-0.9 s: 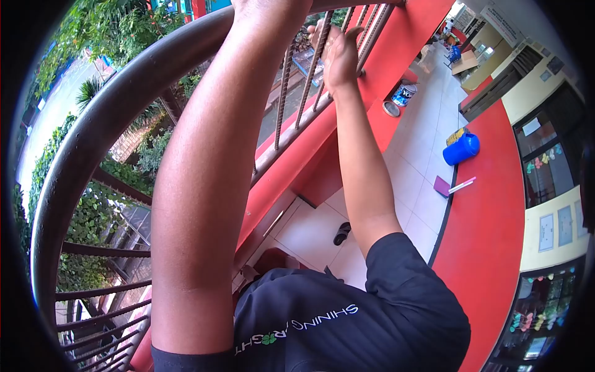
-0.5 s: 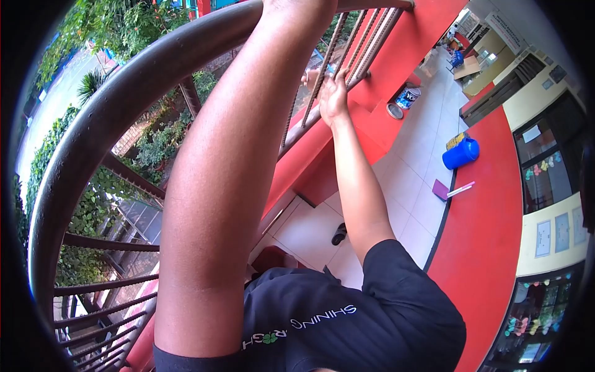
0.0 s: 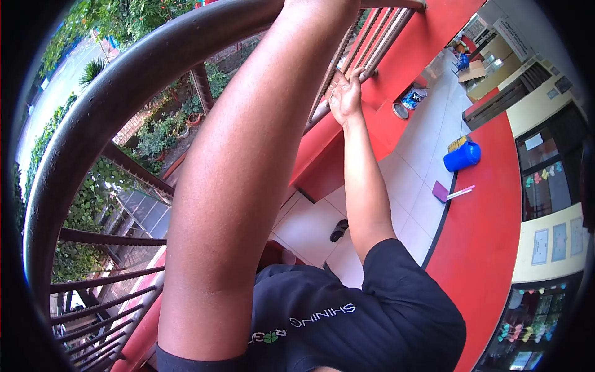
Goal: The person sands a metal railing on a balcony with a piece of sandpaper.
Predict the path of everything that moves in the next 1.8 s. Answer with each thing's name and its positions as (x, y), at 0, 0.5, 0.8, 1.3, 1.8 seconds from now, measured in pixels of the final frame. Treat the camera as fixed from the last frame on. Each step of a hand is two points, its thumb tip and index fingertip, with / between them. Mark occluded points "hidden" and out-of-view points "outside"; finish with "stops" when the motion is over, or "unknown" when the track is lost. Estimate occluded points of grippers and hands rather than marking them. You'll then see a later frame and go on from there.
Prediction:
small piece of sandpaper: (340, 80) (348, 59) (341, 65) (337, 75) hidden
right hand: (368, 70)/(326, 60) (359, 53)/(326, 48) (348, 64)/(318, 62) (345, 68)/(315, 72) (312, 63)/(347, 57)

